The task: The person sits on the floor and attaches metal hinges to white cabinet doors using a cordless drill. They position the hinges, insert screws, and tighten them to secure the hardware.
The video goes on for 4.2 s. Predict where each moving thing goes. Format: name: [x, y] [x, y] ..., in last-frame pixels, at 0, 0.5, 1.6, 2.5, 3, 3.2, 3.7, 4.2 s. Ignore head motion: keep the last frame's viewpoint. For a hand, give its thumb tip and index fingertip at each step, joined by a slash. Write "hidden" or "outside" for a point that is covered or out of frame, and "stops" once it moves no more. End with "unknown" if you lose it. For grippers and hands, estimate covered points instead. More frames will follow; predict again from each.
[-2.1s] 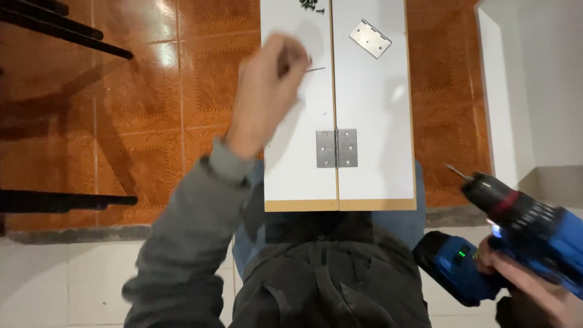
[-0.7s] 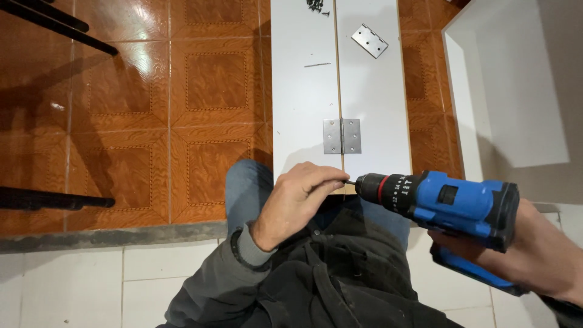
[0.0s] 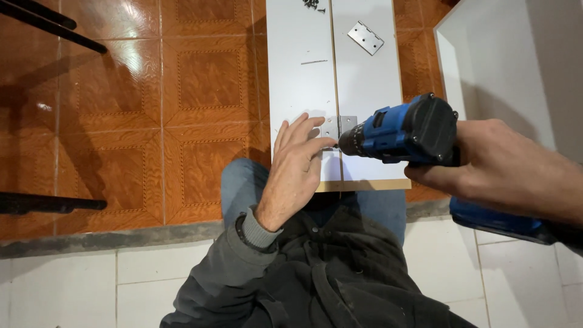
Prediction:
blue and black cordless drill: [414, 141] [407, 142] [391, 129] [394, 131] [463, 142] [467, 155] [468, 139] [433, 143]
metal screwdriver bit: [336, 146] [333, 147] hidden hidden [373, 132] [380, 140] [365, 127] [337, 137]
left hand: [314, 157]/[333, 144] [313, 160]/[330, 144] [323, 154]/[320, 119] [324, 152]/[318, 114] [321, 14]/[323, 6] [322, 14]/[324, 12] [328, 82]/[332, 66] [328, 141]/[332, 131]
right hand: [422, 179]/[438, 171] [417, 178]/[434, 172] [409, 165]/[425, 162] [409, 163]/[427, 157] [459, 180]/[466, 166] [465, 190]/[471, 174] [450, 179]/[448, 158] [423, 184]/[425, 165]

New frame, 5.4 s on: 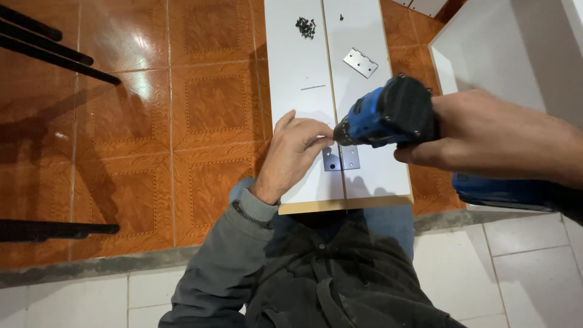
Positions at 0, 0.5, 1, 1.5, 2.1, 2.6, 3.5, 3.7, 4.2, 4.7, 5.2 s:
blue and black cordless drill: [394, 118] [387, 117] [379, 114] [377, 115] [376, 110] [375, 111] [371, 111] [369, 115] [407, 101] [447, 154] [437, 167]
left hand: [329, 143]/[332, 138] [328, 139]/[336, 124] [326, 139]/[333, 120] [326, 138]/[334, 122] [328, 173]/[323, 141] [331, 171]/[323, 135] [330, 171]/[323, 135] [331, 170]/[323, 135] [317, 159]/[296, 120] [303, 169]/[280, 137] [341, 221]/[318, 171]
right hand: [412, 161]/[430, 155] [401, 157]/[419, 150] [398, 151]/[418, 144] [395, 149]/[410, 138] [395, 144]/[409, 140] [395, 142]/[410, 137] [392, 142]/[405, 137] [391, 142]/[403, 138] [431, 146]/[435, 137] [429, 162]/[441, 153] [415, 168]/[420, 164]

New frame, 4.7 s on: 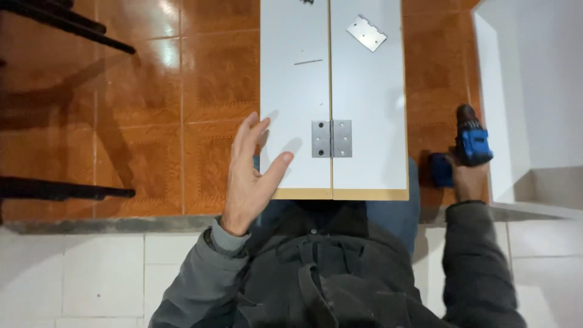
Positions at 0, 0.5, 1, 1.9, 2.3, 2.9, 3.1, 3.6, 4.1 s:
blue and black cordless drill: [469, 146] [457, 159] stops
left hand: [287, 158]/[265, 122] [326, 215]/[302, 161] [334, 204]/[310, 163] [335, 201]/[310, 162] [287, 179]/[265, 125] [228, 32]/[243, 25] outside outside outside
right hand: [447, 153]/[463, 145] [432, 159]/[440, 154] [414, 183]/[415, 172] [370, 139]/[362, 131] [371, 128]/[364, 119] [371, 92]/[364, 85] [368, 80]/[360, 73] [367, 73]/[361, 67] [374, 85]/[368, 77]

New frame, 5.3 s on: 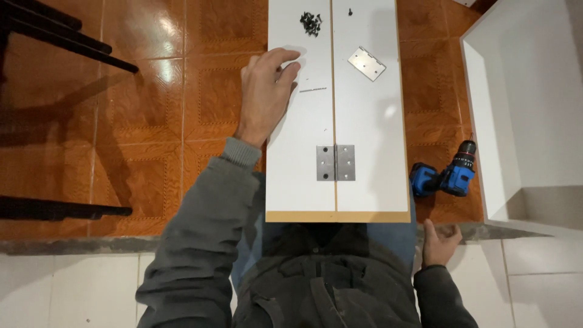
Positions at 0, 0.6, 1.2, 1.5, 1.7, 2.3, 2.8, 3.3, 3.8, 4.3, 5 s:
blue and black cordless drill: [452, 177] [452, 178] [516, 216] [545, 298] [439, 288] [365, 291] [370, 297] [383, 286] [389, 272] [394, 269] [391, 260]
metal screwdriver bit: [471, 136] [472, 138] [490, 156] [513, 237] [468, 237] [348, 237] [327, 181] [307, 127] [310, 125] [304, 125] [304, 125]
thin twist drill bit: [312, 89] [312, 89] [312, 89] [312, 89] [312, 89] [312, 89] [312, 89] [312, 89] [312, 89] [314, 88] [329, 152]
left hand: [296, 67]/[295, 57] [297, 99]/[297, 89] [299, 183]/[303, 171] [406, 305]/[407, 235] outside/[425, 250] [395, 265]/[379, 251] [361, 255]/[374, 240] [310, 130]/[301, 122] [312, 127]/[305, 124] [314, 88]/[312, 84] [312, 178]/[323, 166]
right hand: [428, 218]/[451, 219] [435, 173]/[446, 170] [505, 214]/[504, 211] [529, 315]/[492, 277] [445, 308]/[397, 270] [389, 265]/[359, 276] [394, 262]/[355, 265] [408, 282]/[362, 266] [409, 273]/[365, 258] [413, 272]/[368, 256] [396, 269]/[361, 242]

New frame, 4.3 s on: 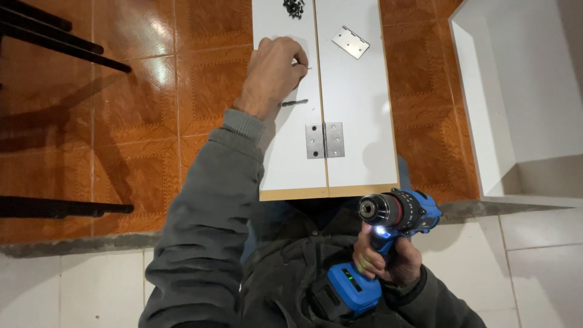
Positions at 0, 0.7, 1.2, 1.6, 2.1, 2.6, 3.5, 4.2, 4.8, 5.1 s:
blue and black cordless drill: [387, 233] [386, 226] [383, 229] [378, 230] [378, 230] [372, 234] [513, 229] [520, 230] [492, 240] [500, 226]
thin twist drill bit: [303, 68] [319, 126] [338, 194] [342, 200] [342, 202] [339, 205] hidden [479, 149] [430, 163] [401, 158]
left hand: [303, 69]/[301, 65] [302, 149]/[312, 138] [325, 189]/[335, 182] [330, 196]/[337, 190] [332, 200]/[338, 192] [395, 242]/[383, 206] [288, 164]/[287, 142] [391, 104]/[377, 99] [404, 95]/[374, 97] [403, 88]/[380, 96]
right hand: [408, 238]/[364, 228] [391, 238]/[357, 215] [383, 243]/[357, 219] [378, 246]/[363, 243] [377, 244]/[361, 242] [376, 251]/[364, 255] [472, 249]/[466, 217] [481, 238]/[485, 217] [442, 236]/[452, 217] [458, 238]/[467, 225]

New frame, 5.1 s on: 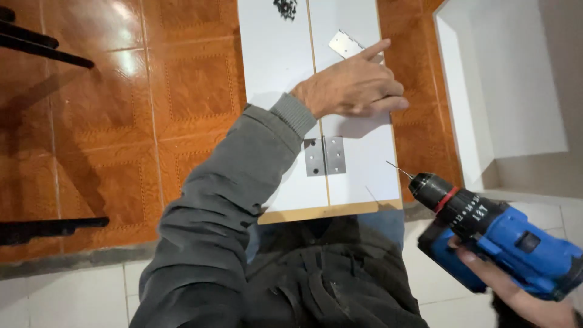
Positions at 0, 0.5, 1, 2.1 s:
blue and black cordless drill: [496, 237] [510, 211] [502, 213] [483, 247]
thin twist drill bit: [398, 169] [390, 158] [393, 161] [432, 147]
left hand: [404, 102]/[378, 107] [409, 92]/[373, 106] [414, 98]/[390, 100] [412, 91]/[396, 94]
right hand: [456, 250]/[464, 235] [469, 237]/[473, 219] [478, 246]/[480, 223] [439, 237]/[461, 228]

